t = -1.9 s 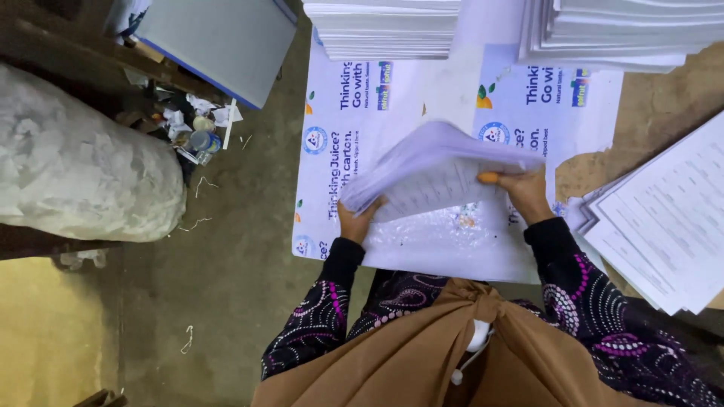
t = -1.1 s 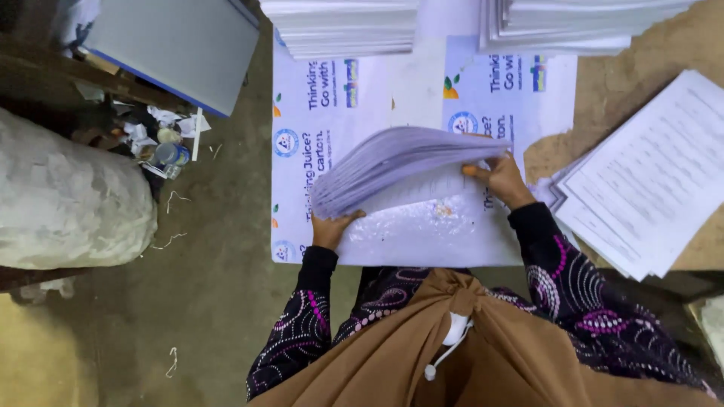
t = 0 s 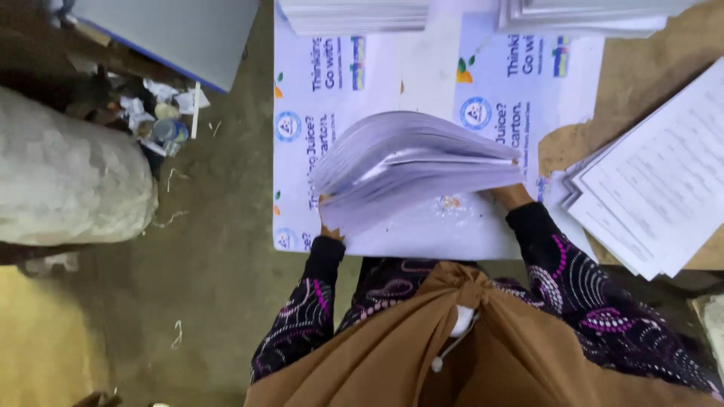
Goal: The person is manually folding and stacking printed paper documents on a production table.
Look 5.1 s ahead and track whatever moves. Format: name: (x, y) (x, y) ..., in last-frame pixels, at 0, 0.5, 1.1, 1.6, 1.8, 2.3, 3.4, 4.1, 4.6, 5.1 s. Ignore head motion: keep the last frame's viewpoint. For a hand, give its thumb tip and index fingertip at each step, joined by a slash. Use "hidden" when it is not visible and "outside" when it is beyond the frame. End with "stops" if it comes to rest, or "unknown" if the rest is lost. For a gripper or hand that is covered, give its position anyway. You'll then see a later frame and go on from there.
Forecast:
thick stack of printed forms: (413, 167) (410, 162) (403, 158) (405, 156) (404, 159) (407, 163) (405, 150) (415, 148) (397, 133) (374, 158)
creased printed sheet: hidden hidden (438, 155) (435, 161) (432, 156) (434, 156) (700, 153) (701, 159) (708, 152) (593, 172)
left hand: (350, 190)/(346, 186) (322, 184)/(334, 179) (332, 184)/(333, 170) (340, 183)/(336, 169) (342, 185)/(336, 170) (338, 185)/(324, 171) (369, 181)/(337, 156) (379, 179)/(354, 149) (362, 170)/(339, 151) (333, 186)/(316, 181)
right hand: (458, 169)/(465, 149) (461, 172)/(475, 126) (475, 184)/(479, 120) (460, 198)/(449, 191) (442, 211)/(443, 196) (444, 187)/(452, 178) outside (681, 199)/(692, 191) outside (630, 125)/(609, 109)

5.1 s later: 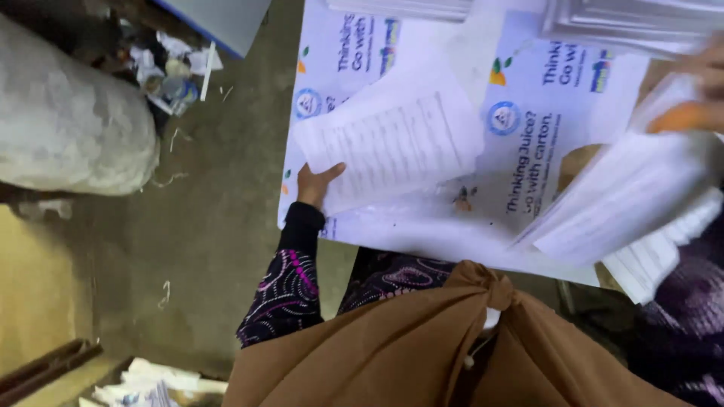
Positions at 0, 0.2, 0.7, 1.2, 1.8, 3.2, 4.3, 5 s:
thick stack of printed forms: (390, 141) (364, 151) (403, 109) (388, 135) (377, 148) (408, 172) (404, 158) (409, 147)
creased printed sheet: (622, 192) (445, 158) (358, 155) (394, 136) hidden hidden hidden hidden
left hand: (344, 165)/(326, 156) (342, 164)/(320, 159) (310, 155)/(315, 150) (338, 172)/(312, 165) (325, 181)/(318, 161) (343, 201)/(320, 184) (338, 192)/(324, 174) (356, 183)/(322, 153)
right hand: (673, 149)/(655, 129) (396, 124)/(398, 110) (309, 137)/(310, 125) (322, 201)/(320, 159) (399, 167)/(425, 116) (492, 161)/(465, 121) (444, 172)/(458, 158) (453, 152)/(498, 87)

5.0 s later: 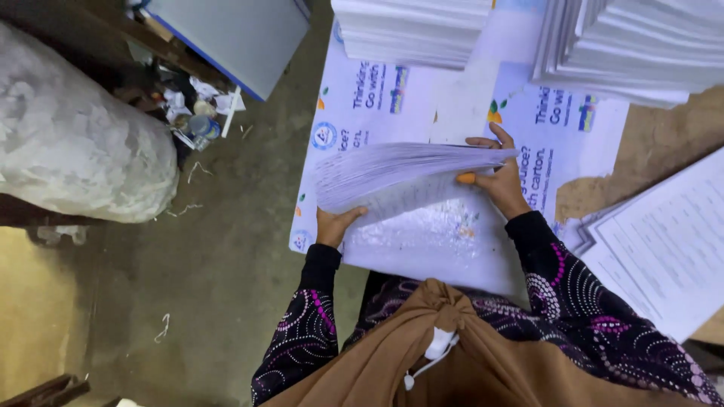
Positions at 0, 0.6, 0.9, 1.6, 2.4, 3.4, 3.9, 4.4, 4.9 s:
thick stack of printed forms: (416, 175) (421, 165) (418, 160) (411, 174) (404, 150) (445, 189) (443, 168) (448, 179) (438, 149)
left hand: (368, 207)/(338, 180) (364, 203)/(336, 185) (367, 199)/(347, 184) (364, 205)/(346, 186) (327, 170)/(287, 150) (394, 222)/(384, 207) (394, 212)/(380, 182) (411, 235)/(369, 181) (401, 174)/(386, 148)
right hand: (457, 180)/(495, 125) (459, 174)/(482, 144) (459, 176)/(477, 144) (468, 198)/(461, 121) (472, 176)/(484, 156) (445, 219)/(454, 211) (454, 221)/(459, 199) (464, 215)/(472, 184) (450, 176)/(452, 171)

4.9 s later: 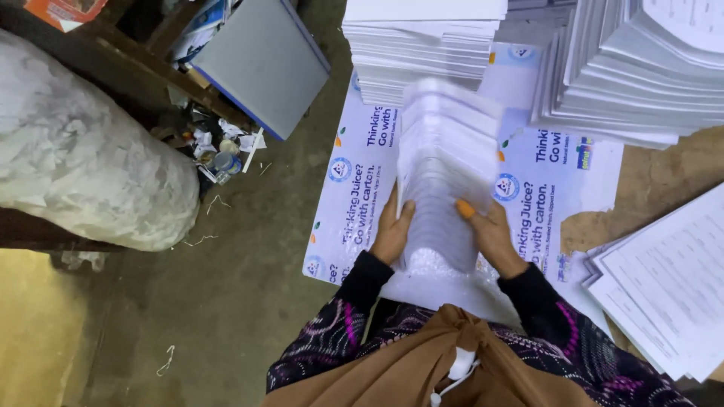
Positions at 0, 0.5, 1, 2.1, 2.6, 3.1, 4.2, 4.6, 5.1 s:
thick stack of printed forms: (445, 175) (441, 202) (461, 164) (447, 207) (450, 181) (450, 195) (463, 203) (435, 200) (421, 206)
left hand: (411, 197)/(398, 175) (415, 247)/(378, 194) (408, 222)/(387, 188) (421, 227)/(376, 180) (413, 210)/(383, 179) (419, 224)/(391, 196) (419, 191)/(427, 186) (393, 188)/(372, 169) (386, 215)/(367, 211)
right hand: (455, 200)/(457, 196) (465, 216)/(468, 207) (468, 205)/(478, 203) (453, 221)/(466, 211) (464, 198)/(474, 188) (463, 198)/(471, 180) (467, 237)/(468, 205) (559, 198)/(481, 196) (450, 211)/(464, 196)

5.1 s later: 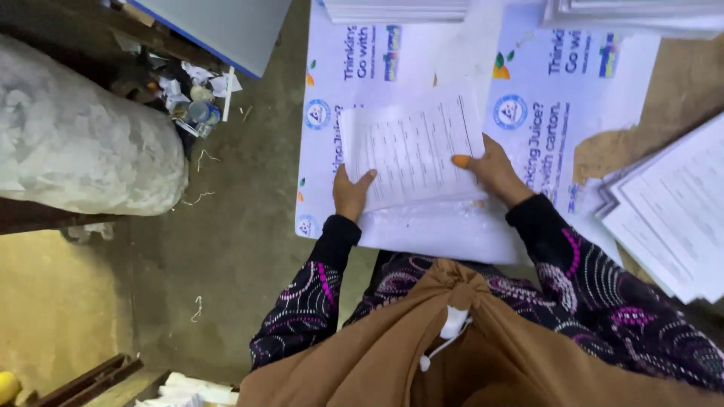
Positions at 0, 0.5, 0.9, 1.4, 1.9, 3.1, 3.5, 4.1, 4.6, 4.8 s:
thick stack of printed forms: (413, 153) (410, 146) (414, 130) (405, 154) (405, 154) (400, 155) (412, 149) stops
single printed sheet: hidden hidden hidden hidden hidden hidden (319, 169) (263, 177) (272, 182) (171, 177)
left hand: (374, 168)/(354, 164) (375, 181)/(339, 154) (364, 158)/(327, 136) (374, 202)/(302, 140) (369, 190)/(302, 139) (352, 206)/(289, 148) (304, 180)/(303, 170) (252, 189)/(253, 187) (262, 192)/(258, 189) (162, 190)/(154, 189)
right hand: (445, 157)/(461, 136) (451, 165)/(469, 132) (450, 142)/(477, 111) (453, 162)/(485, 95) (450, 164)/(482, 100) (448, 152)/(469, 109) (450, 145)/(469, 120) stops

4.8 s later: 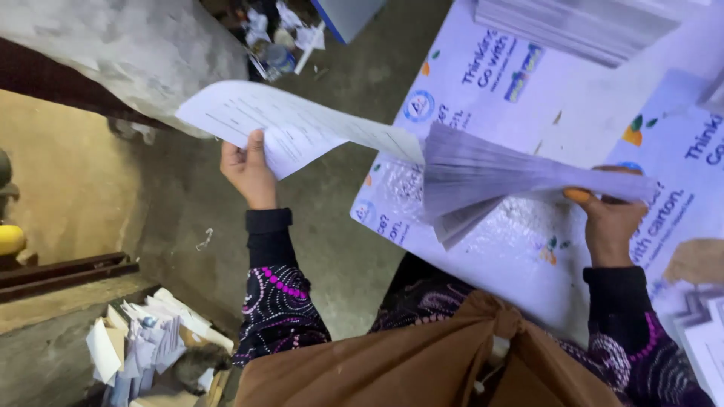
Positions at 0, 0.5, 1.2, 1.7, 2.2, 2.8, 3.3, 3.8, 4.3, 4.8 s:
thick stack of printed forms: (526, 181) (524, 180) (519, 184) (526, 155) (513, 192) (541, 193) (540, 173) (533, 179) (528, 201) (542, 194)
single printed sheet: (294, 127) (335, 11) (512, 99) stops
left hand: (261, 130)/(254, 126) (268, 64)/(260, 58) (410, 108)/(416, 76) (416, 145)/(438, 119) (472, 178)/(447, 166) (472, 204)/(447, 159) (469, 184)/(452, 155) (471, 194)/(443, 150) (482, 183)/(456, 175) (478, 181)/(453, 175)
right hand: (567, 188)/(602, 174) (566, 190)/(598, 174) (569, 190)/(603, 179) (569, 145)/(619, 134) (548, 173)/(584, 168) (590, 212)/(639, 186) (579, 194)/(623, 180) (574, 199)/(611, 175) (578, 191)/(629, 187) (468, 218)/(494, 176)

